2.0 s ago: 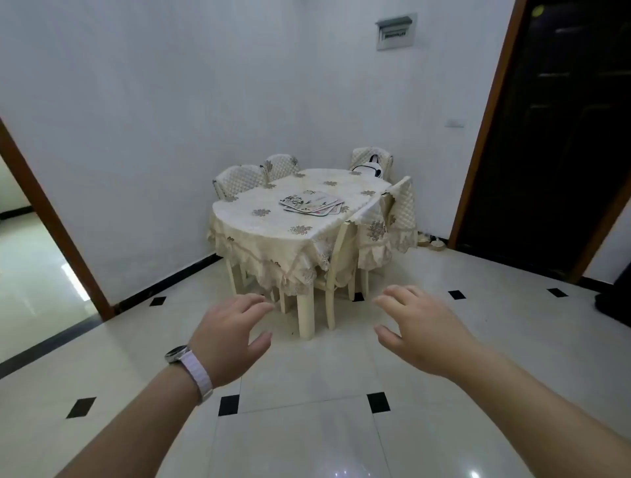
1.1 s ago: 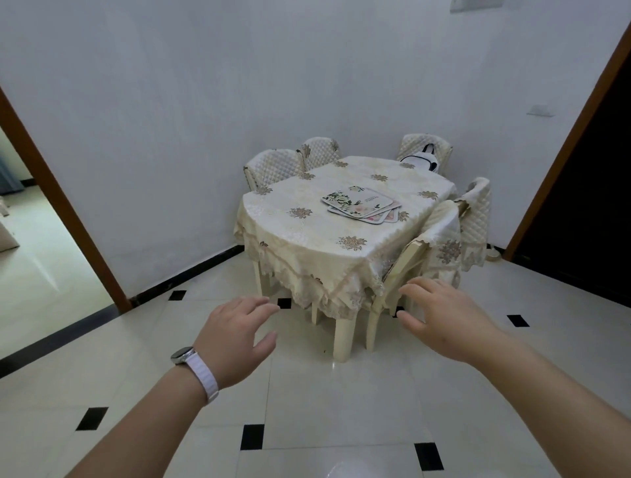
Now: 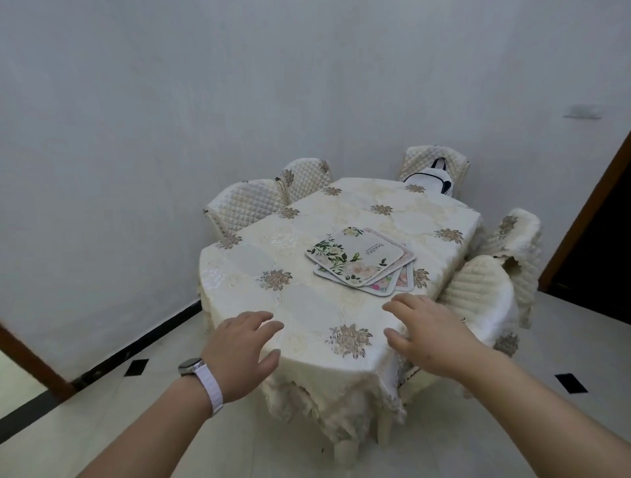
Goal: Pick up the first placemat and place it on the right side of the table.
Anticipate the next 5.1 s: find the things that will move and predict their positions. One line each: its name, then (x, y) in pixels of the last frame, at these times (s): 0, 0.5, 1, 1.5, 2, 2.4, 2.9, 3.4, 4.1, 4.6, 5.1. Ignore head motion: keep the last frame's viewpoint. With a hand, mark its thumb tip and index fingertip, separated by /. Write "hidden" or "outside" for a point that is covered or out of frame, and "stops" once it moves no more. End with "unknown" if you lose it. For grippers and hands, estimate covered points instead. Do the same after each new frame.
white floral placemat printed 'Beautiful': (355, 255) (355, 255) (355, 255) (355, 255) (355, 255) (352, 261) (349, 261) (347, 267) (330, 268) (320, 267) (324, 263)
left hand: (276, 354)/(278, 330) (276, 265)/(282, 253) (310, 264)/(313, 256) (335, 261)/(334, 258) (336, 264)/(331, 264) (329, 271)/(327, 272) (324, 280)/(323, 276) (319, 283)/(317, 279) (307, 290)/(307, 279) (289, 280)/(293, 268) (292, 268)/(294, 261)
right hand: (385, 327)/(381, 304) (347, 261)/(352, 250) (369, 258)/(373, 251) (387, 253)/(387, 248) (390, 253)/(397, 244) (388, 248)/(391, 244) (391, 256)/(391, 257) (374, 286)/(377, 286) (335, 289)/(339, 291) (359, 267)/(357, 267) (356, 264)/(355, 260)

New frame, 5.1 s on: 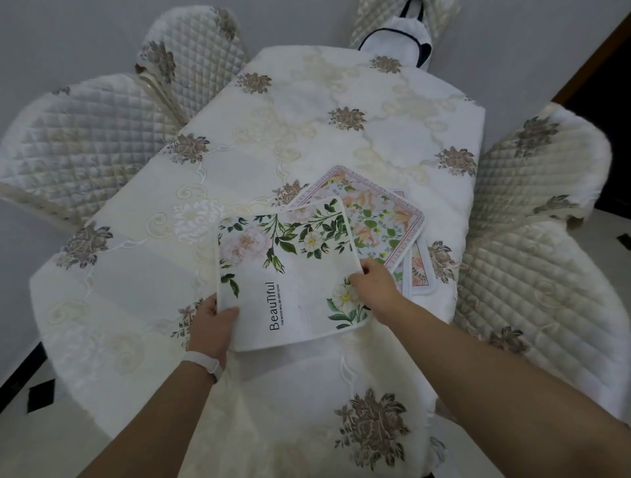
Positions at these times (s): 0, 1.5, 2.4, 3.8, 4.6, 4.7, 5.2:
white floral placemat printed 'Beautiful': (290, 273) outside outside outside outside outside outside
left hand: (237, 310)/(235, 293) outside outside (601, 40)/(592, 33) (497, 22)/(491, 17) (489, 22)/(484, 16) (473, 2)/outside
right hand: (353, 276)/(349, 268) outside outside outside outside outside outside

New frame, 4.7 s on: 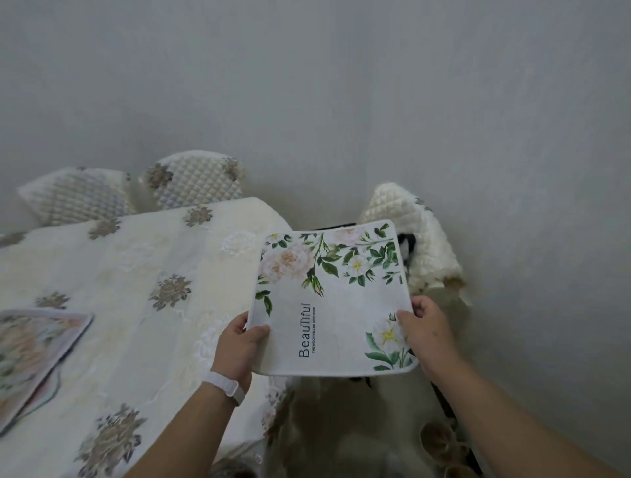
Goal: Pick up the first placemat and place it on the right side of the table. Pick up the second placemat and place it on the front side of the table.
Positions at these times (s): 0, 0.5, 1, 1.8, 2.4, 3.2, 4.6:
white floral placemat printed 'Beautiful': (329, 299) (310, 260) (276, 269) (265, 278) (267, 280) (264, 279) (265, 270)
left hand: (266, 327)/(266, 314) (272, 287)/(269, 274) (242, 290)/(237, 280) (223, 292)/(222, 284) (234, 312)/(213, 299) (231, 317)/(215, 299) (214, 460)/(184, 470)
right hand: (401, 314)/(398, 307) (375, 249)/(375, 244) (325, 252)/(322, 244) (304, 271)/(305, 268) (306, 290)/(309, 269) (301, 301)/(305, 278) (239, 353)/(219, 351)

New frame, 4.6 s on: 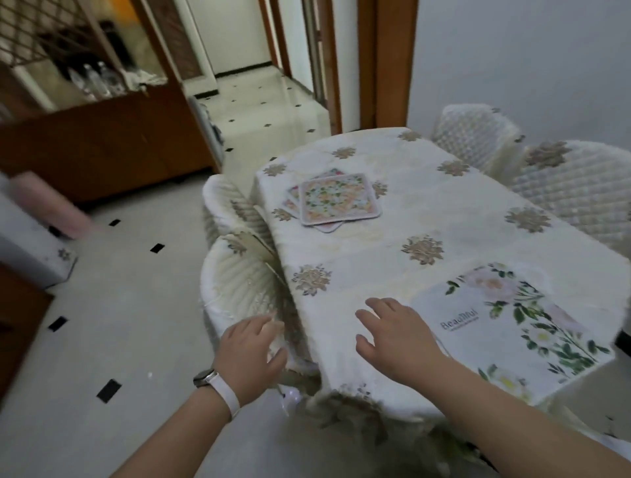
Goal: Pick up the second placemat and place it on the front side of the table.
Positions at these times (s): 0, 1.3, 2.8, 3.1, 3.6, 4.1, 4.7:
left hand: (283, 351)/(279, 333) outside (164, 173)/(176, 171) (188, 163)/(200, 161) (224, 171)/(236, 168) (267, 180)/(278, 177) (299, 184)/(310, 179)
right hand: (362, 337)/(362, 318) (79, 317)/(90, 303) (193, 175)/(205, 176) (208, 172)/(222, 170) (242, 185)/(253, 187) (285, 205)/(299, 209) (312, 212)/(325, 219)

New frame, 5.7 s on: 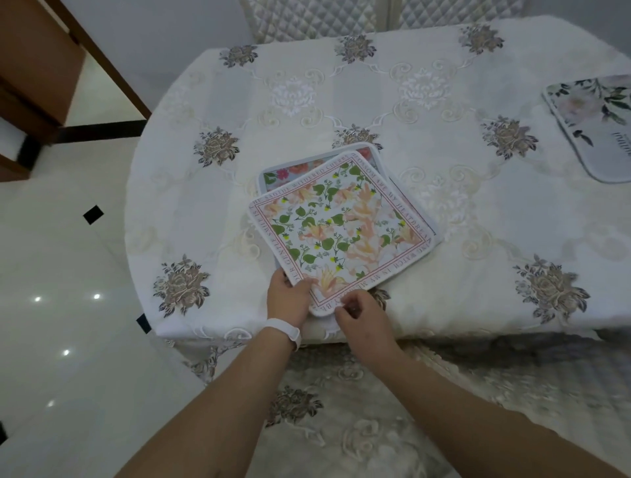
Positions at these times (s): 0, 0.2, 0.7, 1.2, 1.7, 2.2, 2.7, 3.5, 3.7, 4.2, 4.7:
pink-bordered placemat with peach flowers and green leaves: (341, 231) (327, 235) (306, 249) (341, 253) (438, 246) (564, 228) (535, 242) (520, 252) stops
left hand: (311, 281)/(301, 268) (291, 286)/(283, 273) (258, 303)/(254, 289) (278, 300)/(277, 280) (363, 290)/(368, 264) (519, 279)/(534, 254) (500, 277)/(506, 261) (489, 296)/(481, 272) (486, 302)/(478, 280) (508, 325)/(482, 289) (488, 320)/(464, 287)
right hand: (337, 307)/(341, 306) (360, 285)/(367, 272) (366, 265)/(362, 249) (410, 285)/(412, 277) (536, 298)/(543, 288) outside outside (626, 289)/(628, 273) (628, 294)/(629, 277) (630, 312)/outside outside

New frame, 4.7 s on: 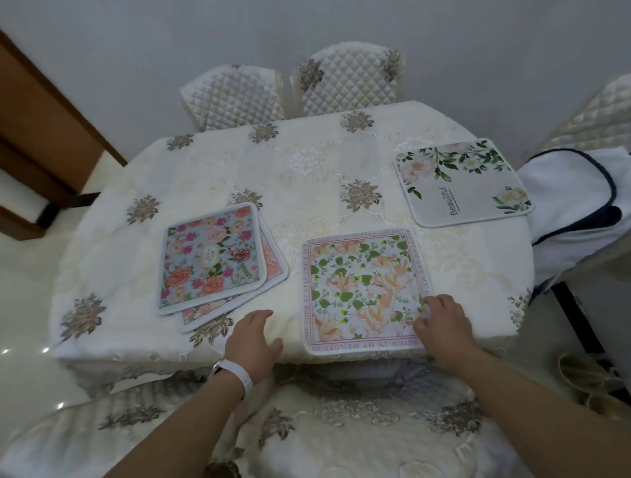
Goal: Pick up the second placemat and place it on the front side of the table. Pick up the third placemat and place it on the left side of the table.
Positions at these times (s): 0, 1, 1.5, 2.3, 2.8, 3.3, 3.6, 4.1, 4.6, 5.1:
blue placemat with pink and orange roses: (211, 256) (211, 256) (211, 256) (211, 256) (213, 256) (212, 258) (203, 261) (149, 275) (15, 292) outside
left hand: (279, 339)/(270, 312) outside outside/(8, 399) (118, 319)/(128, 306) (155, 280)/(155, 275) (158, 267)/(158, 265) (149, 268)/(149, 265) (82, 290)/(84, 287) outside outside
right hand: (420, 318)/(426, 301) (119, 406)/(137, 379) (139, 383)/(158, 358) (208, 311)/(224, 299) (244, 268)/(263, 261) (242, 253)/(251, 250) (235, 260)/(238, 255) (184, 268)/(186, 261) (41, 283)/(33, 275) outside

